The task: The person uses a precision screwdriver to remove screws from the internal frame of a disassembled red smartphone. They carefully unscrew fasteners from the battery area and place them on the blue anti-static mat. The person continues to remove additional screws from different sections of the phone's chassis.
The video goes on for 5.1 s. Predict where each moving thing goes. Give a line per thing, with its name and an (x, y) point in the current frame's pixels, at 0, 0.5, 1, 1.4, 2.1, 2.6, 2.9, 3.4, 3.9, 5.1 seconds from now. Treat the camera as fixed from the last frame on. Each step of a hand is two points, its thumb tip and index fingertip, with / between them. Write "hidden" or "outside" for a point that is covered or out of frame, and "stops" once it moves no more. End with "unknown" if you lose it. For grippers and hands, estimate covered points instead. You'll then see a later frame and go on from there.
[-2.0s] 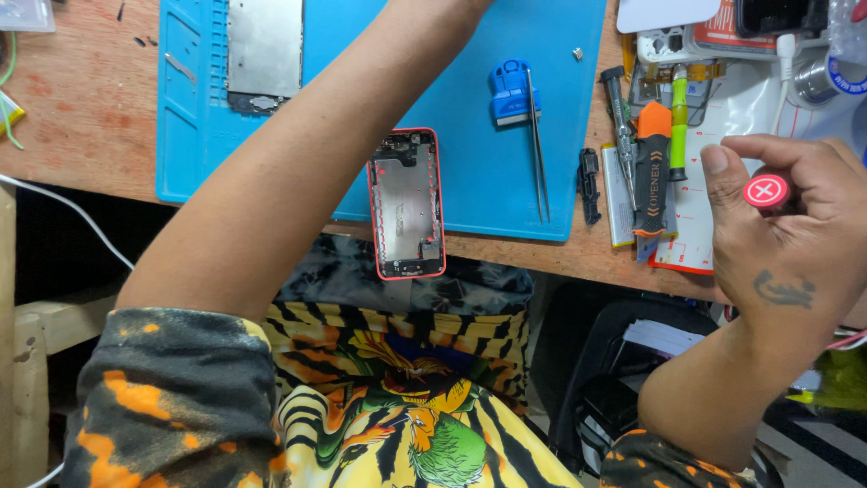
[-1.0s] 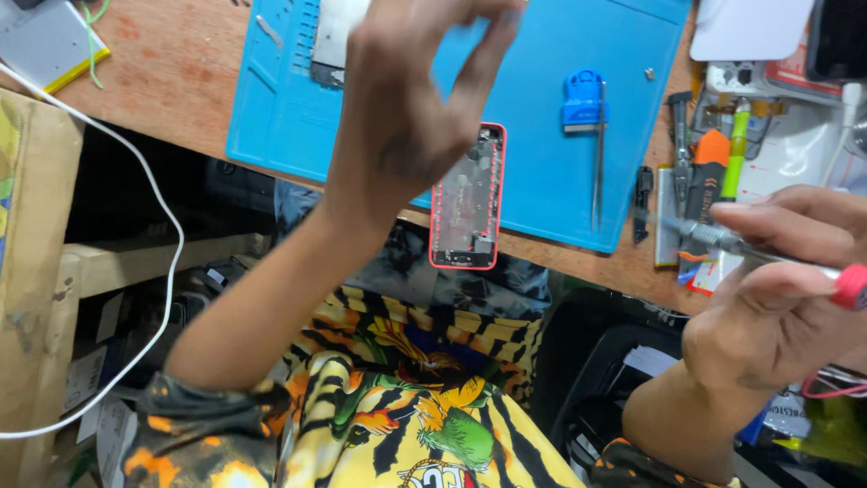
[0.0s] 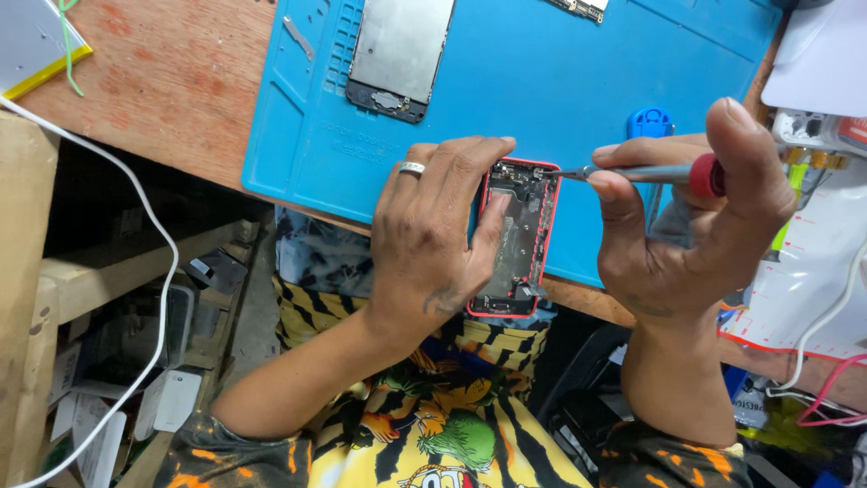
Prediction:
red-capped precision screwdriver: (637, 174) (672, 175) (613, 214) stops
black-capped precision screwdriver: (737, 195) (737, 195) (737, 195) (737, 195) (766, 151) (659, 186) (623, 171) (616, 170) (619, 167) (600, 175)
right hand: (592, 172)/(726, 128) (640, 179)/(776, 110) (584, 211)/(615, 145) (794, 204)/(820, 183) (761, 173)/(776, 179) (632, 183)/(795, 134) (598, 172)/(690, 124) (582, 163)/(667, 123) (573, 165)/(660, 118) (563, 192)/(636, 145)

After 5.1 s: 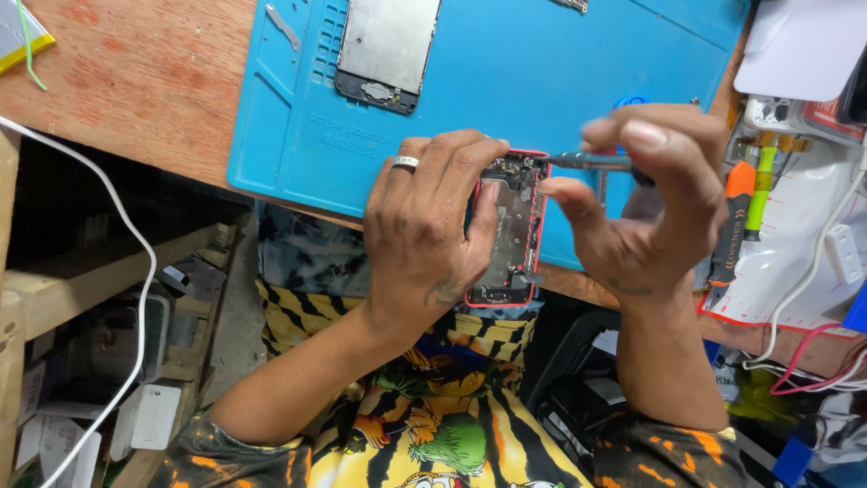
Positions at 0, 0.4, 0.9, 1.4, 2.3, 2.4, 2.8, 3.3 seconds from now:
black-capped precision screwdriver: (599, 163) (611, 169) (615, 163) (629, 151) (628, 155) (625, 158) stops
right hand: (561, 181)/(637, 131) (576, 179)/(665, 123) (591, 170)/(684, 121) (608, 152)/(721, 105) (606, 150)/(723, 99) (605, 156)/(718, 102) (588, 164)/(692, 110) (585, 168)/(702, 113)

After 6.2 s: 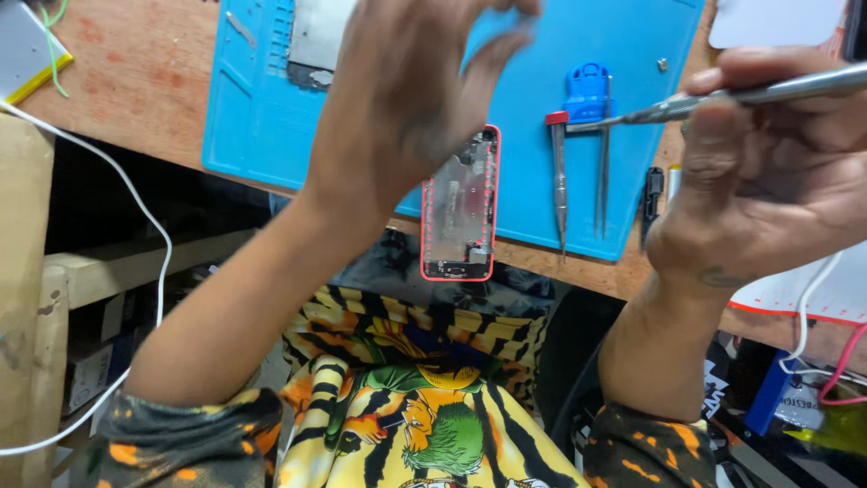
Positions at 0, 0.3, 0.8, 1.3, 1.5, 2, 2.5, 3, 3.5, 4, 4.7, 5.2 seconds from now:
black-capped precision screwdriver: (742, 99) (631, 94) (631, 84) (556, 114) (529, 125) stops
left hand: (495, 72)/(485, 58) (438, 182)/(428, 135) (435, 196)/(421, 128) (453, 188)/(432, 156) (456, 178)/(441, 163) (448, 163)/(437, 161) (427, 169)/(420, 125) (422, 167)/(416, 124) stops
right hand: (713, 105)/(755, 87) (646, 99)/(713, 64) (673, 130)/(705, 63) (606, 152)/(629, 111) (541, 184)/(566, 172) (538, 178)/(568, 186) (472, 146)/(475, 128) (464, 136)/(480, 135) (464, 137)/(470, 139) (467, 133)/(471, 134) (524, 112)/(554, 112) (696, 19)/outside

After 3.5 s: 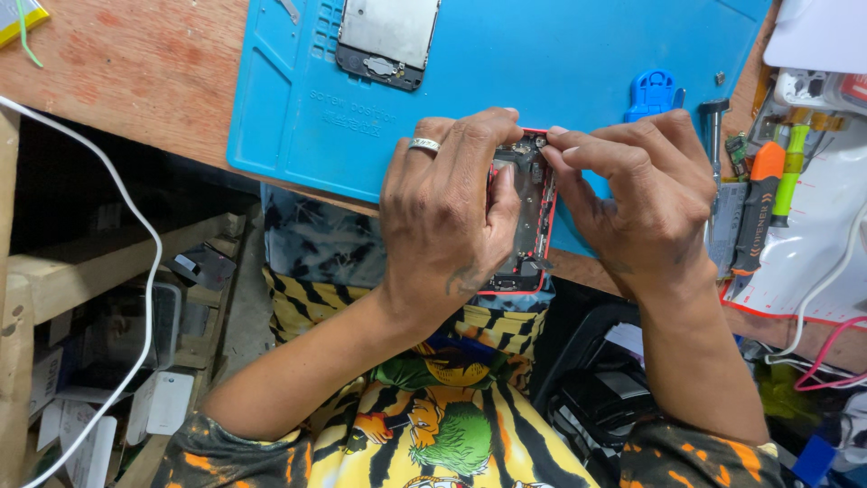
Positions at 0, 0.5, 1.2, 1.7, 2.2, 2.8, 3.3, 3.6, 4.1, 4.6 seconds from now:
metal tweezers: (667, 166) (667, 166) (667, 166) (667, 166) (667, 166) (667, 166) (667, 166) (670, 165) (692, 127) (692, 127)
left hand: (499, 172)/(511, 127) (498, 172)/(512, 126) (497, 173)/(511, 127) (503, 168)/(515, 122) (502, 168)/(518, 120) (497, 169)/(511, 125) (494, 168)/(512, 112) (492, 164)/(510, 117) (493, 162)/(509, 119) (553, 180)/(531, 135)
right hand: (552, 141)/(575, 148) (554, 137)/(579, 143) (617, 118)/(680, 127) (764, 26)/outside (747, 22)/outside (787, 16)/outside (656, 168)/(693, 136) (662, 159)/(699, 131) (657, 171)/(699, 149) (608, 190)/(651, 158)

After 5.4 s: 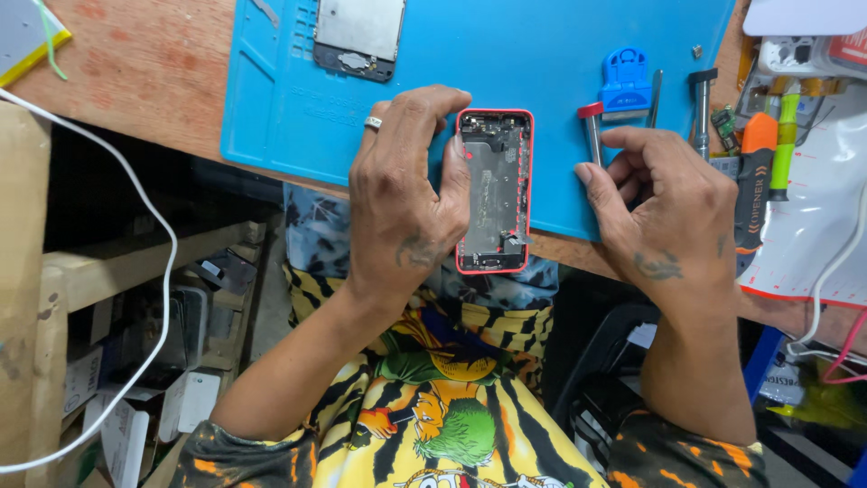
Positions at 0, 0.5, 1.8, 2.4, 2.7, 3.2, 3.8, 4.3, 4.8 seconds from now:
red smartphone chassis: (493, 191) (496, 200) (478, 174) (469, 177) (471, 175) (470, 172) (460, 171) (462, 173) (460, 184)
red-capped precision screwdriver: (596, 156) (693, 117) (575, 100) (606, 101) (602, 97) (562, 101) (513, 111) (504, 113) (507, 102)
left hand: (452, 144)/(458, 106) (450, 151)/(459, 107) (453, 147)/(450, 127) (456, 123)/(450, 113) (454, 124)/(444, 115) (447, 132)/(440, 105) (454, 162)/(447, 100) stops
right hand: (585, 171)/(608, 137) (681, 134)/(711, 73) (544, 116)/(647, 44) (566, 111)/(671, 35) (558, 114)/(666, 33) (529, 126)/(635, 40) (485, 133)/(553, 57) (500, 138)/(536, 76) (479, 143)/(523, 67)

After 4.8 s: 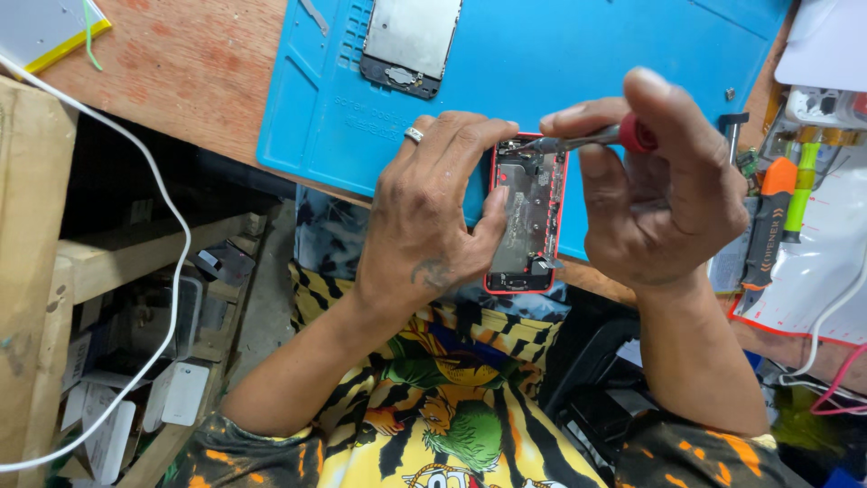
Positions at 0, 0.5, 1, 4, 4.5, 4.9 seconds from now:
red-capped precision screwdriver: (587, 138) (605, 133) (634, 138) outside (695, 143) (732, 132)
left hand: (499, 186)/(509, 124) (497, 179)/(503, 129) (517, 164)/(502, 151) outside outside (532, 160)/(527, 137)
right hand: (541, 171)/(605, 105) (594, 137)/(683, 67) (632, 141)/(737, 78) outside (747, 136)/(798, 102) (711, 127)/(806, 77)

